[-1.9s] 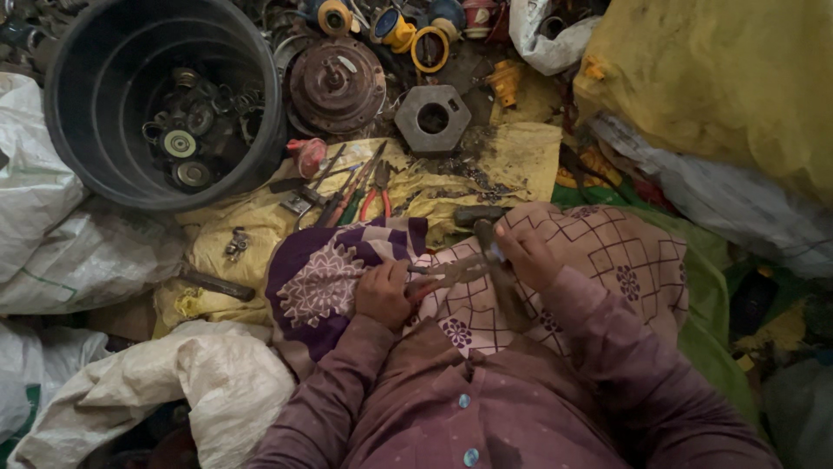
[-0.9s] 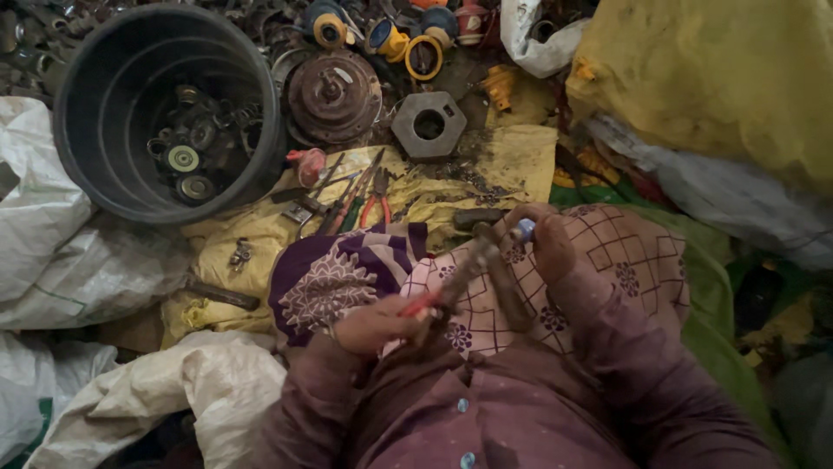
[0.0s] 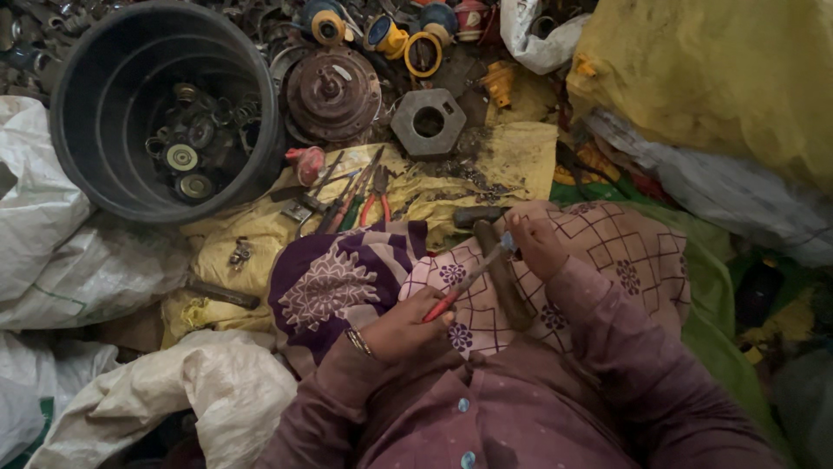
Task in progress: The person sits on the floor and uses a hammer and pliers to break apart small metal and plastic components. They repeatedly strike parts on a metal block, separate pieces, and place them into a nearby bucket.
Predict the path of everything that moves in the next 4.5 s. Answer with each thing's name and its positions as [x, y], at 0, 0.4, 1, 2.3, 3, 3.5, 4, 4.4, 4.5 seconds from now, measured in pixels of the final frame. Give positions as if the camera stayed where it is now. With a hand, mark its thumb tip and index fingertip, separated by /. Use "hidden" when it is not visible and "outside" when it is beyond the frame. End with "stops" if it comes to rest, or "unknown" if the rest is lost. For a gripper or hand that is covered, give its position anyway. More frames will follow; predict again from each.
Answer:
red-handled long-nose pliers: [459, 288] [459, 283] [405, 220] [412, 194] [417, 196] [415, 192] stops
wooden-handled hammer: [496, 258] [496, 258] [498, 258] [515, 111] [504, 108] [515, 130] [473, 153] [460, 161] [465, 154]
small blue-grey metal valve piece: [508, 242] [503, 240] [429, 163] [432, 151] [445, 159] [436, 154] stops
left hand: [450, 319]/[445, 316] [452, 312]/[443, 308] [424, 260]/[406, 231] [421, 225]/[400, 221] [406, 220]/[394, 212] [391, 206]/[388, 205] [410, 223]/[397, 210] stops
right hand: [514, 216]/[518, 245] [513, 211]/[507, 245] [507, 216]/[506, 238] [494, 163]/[516, 129] [490, 145]/[502, 140] [501, 168]/[516, 161] [470, 179]/[488, 175] [458, 187]/[476, 179] [461, 182]/[479, 180]

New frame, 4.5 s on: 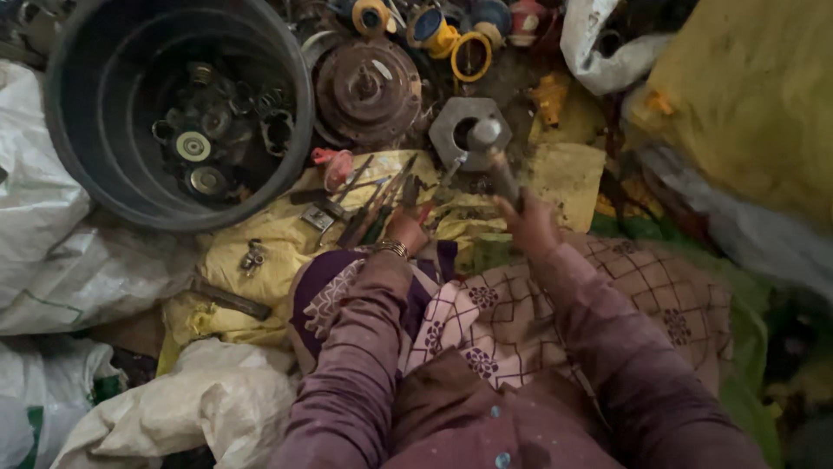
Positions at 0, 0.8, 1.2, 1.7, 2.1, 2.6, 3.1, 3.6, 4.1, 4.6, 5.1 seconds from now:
red-handled long-nose pliers: [432, 199] [433, 199] [432, 199] [432, 199] [429, 199] [433, 200] [381, 218] [361, 198] stops
wooden-handled hammer: [501, 169] [525, 157] [516, 160] [500, 167] [492, 185] [535, 164] [525, 297] [525, 293] stops
small blue-grey metal valve piece: [461, 159] [461, 160] [460, 159] [459, 160] [459, 162] [459, 164] [389, 164] [354, 142] stops
left hand: [429, 232]/[417, 214] [431, 230]/[416, 224] [430, 228]/[420, 213] [433, 227]/[428, 206] [431, 224]/[423, 202] [437, 232]/[415, 209] [408, 258]/[396, 250] [398, 236]/[393, 227] stops
right hand: [495, 200]/[512, 197] [512, 190]/[528, 188] [509, 193]/[524, 184] [496, 201]/[514, 198] [491, 212]/[512, 195] [522, 205]/[528, 201] [494, 265]/[501, 253] [442, 212]/[434, 204] [524, 161]/[527, 153] [520, 163]/[527, 161] [494, 176]/[502, 173]

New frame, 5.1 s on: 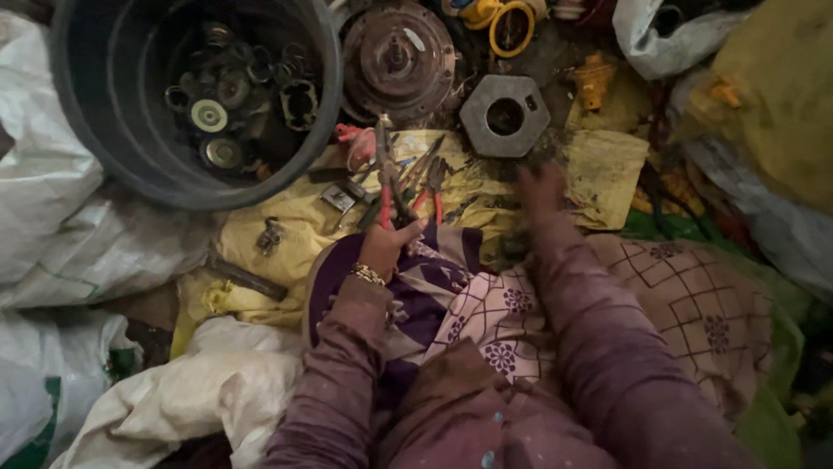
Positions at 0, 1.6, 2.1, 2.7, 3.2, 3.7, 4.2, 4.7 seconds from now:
red-handled long-nose pliers: [389, 179] [463, 235] [468, 238] [473, 242] stops
left hand: [424, 222]/[416, 215] [470, 248]/[454, 249] [492, 242]/[492, 231] [260, 213]/[252, 203] [264, 241]/[262, 224] [266, 237]/[264, 223] [290, 231]/[289, 213] [381, 225]/[375, 223]
right hand: [522, 161]/[530, 157] [640, 186]/[591, 188] [621, 209]/[574, 201] [599, 201]/[583, 201] [590, 200]/[574, 204] [587, 200]/[570, 206] [576, 201]/[567, 203] [538, 202]/[549, 186]

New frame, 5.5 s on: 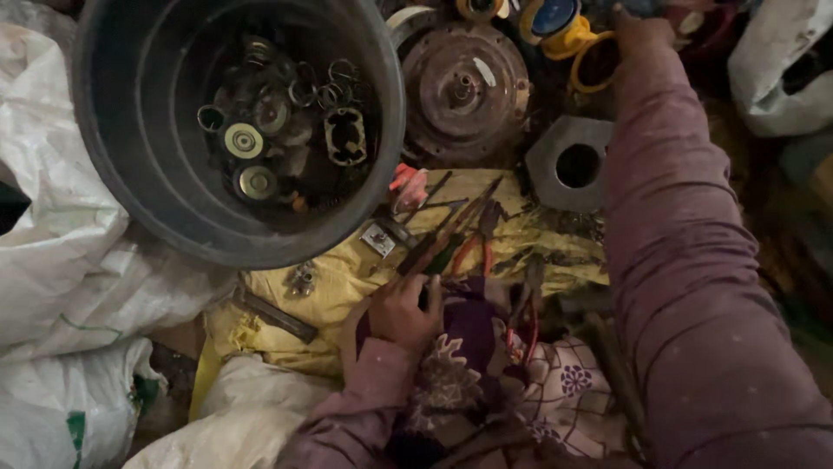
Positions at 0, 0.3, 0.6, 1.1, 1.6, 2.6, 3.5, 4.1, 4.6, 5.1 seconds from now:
wooden-handled hammer: [605, 345] [605, 345] [605, 345] [605, 345] [605, 345] [605, 345] [613, 360] [630, 370] [772, 299] [793, 337]
blue gas regulator with cream collar: [635, 13] [644, 15] [645, 75] [591, 217] [587, 237] [546, 296] [550, 162] [557, 169] [547, 178] [543, 179]
left hand: [436, 277]/[426, 281] [436, 274]/[426, 279] [434, 264]/[426, 257] [423, 254]/[411, 260] [422, 245]/[410, 245] [578, 339]/[554, 269] [550, 204]/[518, 148] [571, 212]/[534, 191] [558, 219]/[528, 196] [550, 222]/[520, 191]
right hand: outside outside [759, 83]/[765, 76] [654, 209]/[676, 191] [567, 253]/[610, 194] [685, 373]/[664, 294] [605, 333]/[614, 329] [623, 357]/[614, 361] [694, 302]/[698, 283] [693, 315]/[681, 306]

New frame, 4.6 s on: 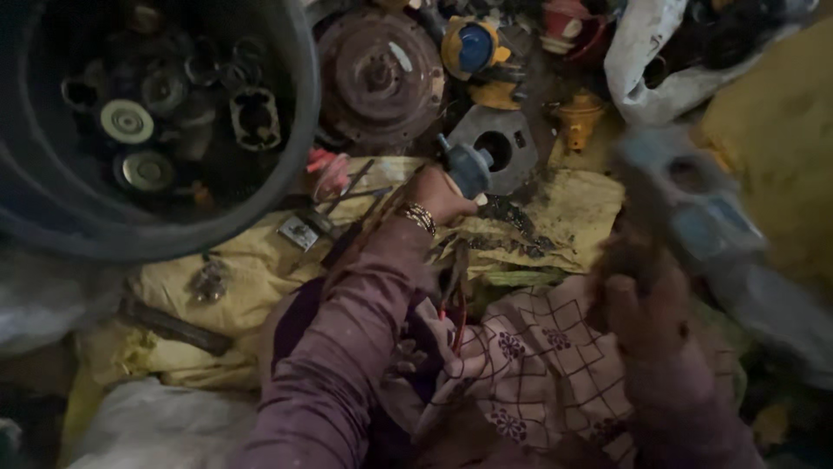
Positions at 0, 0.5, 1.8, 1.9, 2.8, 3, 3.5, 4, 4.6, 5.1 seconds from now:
wooden-handled hammer: [657, 248] [679, 269] [581, 247] [523, 224] [785, 307] [657, 252] [822, 332] [651, 232] [592, 211] [531, 212]
blue gas regulator with cream collar: [466, 171] [462, 173] [465, 176] [464, 175] [473, 171] [475, 171] [474, 170] [473, 170] [469, 172] [442, 183]
right hand: [598, 266]/[600, 251] [599, 273]/[589, 268] [535, 252]/[539, 244] [510, 247]/[516, 266] [743, 288]/[682, 282] [583, 247]/[570, 262] [790, 334]/[722, 301] [599, 257]/[589, 259] [568, 240]/[562, 256] [526, 233]/[531, 249]

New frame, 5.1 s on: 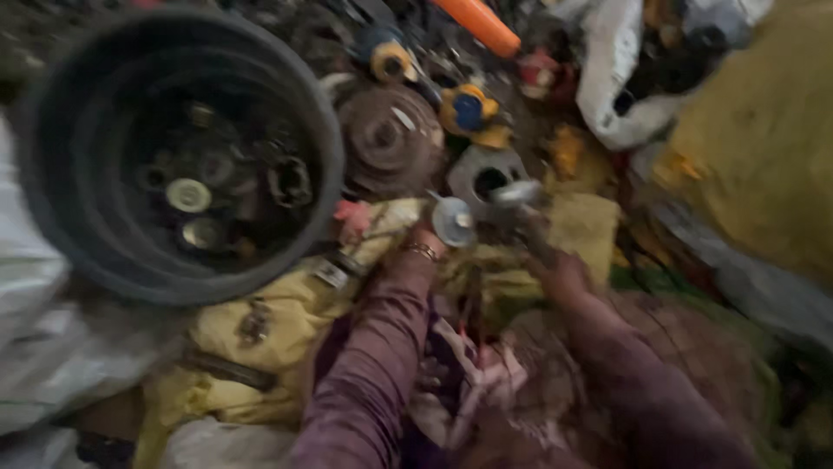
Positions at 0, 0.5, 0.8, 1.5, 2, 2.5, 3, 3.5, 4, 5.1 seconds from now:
wooden-handled hammer: [534, 234] [557, 276] [555, 284] [559, 283] [560, 286] [562, 283] [662, 239] [585, 243] [560, 230] [547, 243]
blue gas regulator with cream collar: [452, 220] [463, 195] [462, 193] [474, 219] [474, 207] [475, 211] [481, 209] stops
left hand: [484, 233]/[456, 215] [469, 226]/[436, 197] [469, 217]/[442, 181] [477, 236]/[446, 203] [481, 219]/[450, 206] [481, 231]/[453, 219] [486, 232]/[463, 230] [488, 234]/[464, 227] [489, 229]/[466, 225] [491, 235]/[465, 233]
right hand: [534, 256]/[542, 271] [558, 282]/[557, 295] [547, 281]/[546, 303] [549, 283]/[552, 306] [548, 282]/[554, 302] [554, 281]/[554, 297] [611, 276]/[616, 261] [563, 274]/[570, 261] [553, 254]/[568, 271] [553, 270]/[547, 249]

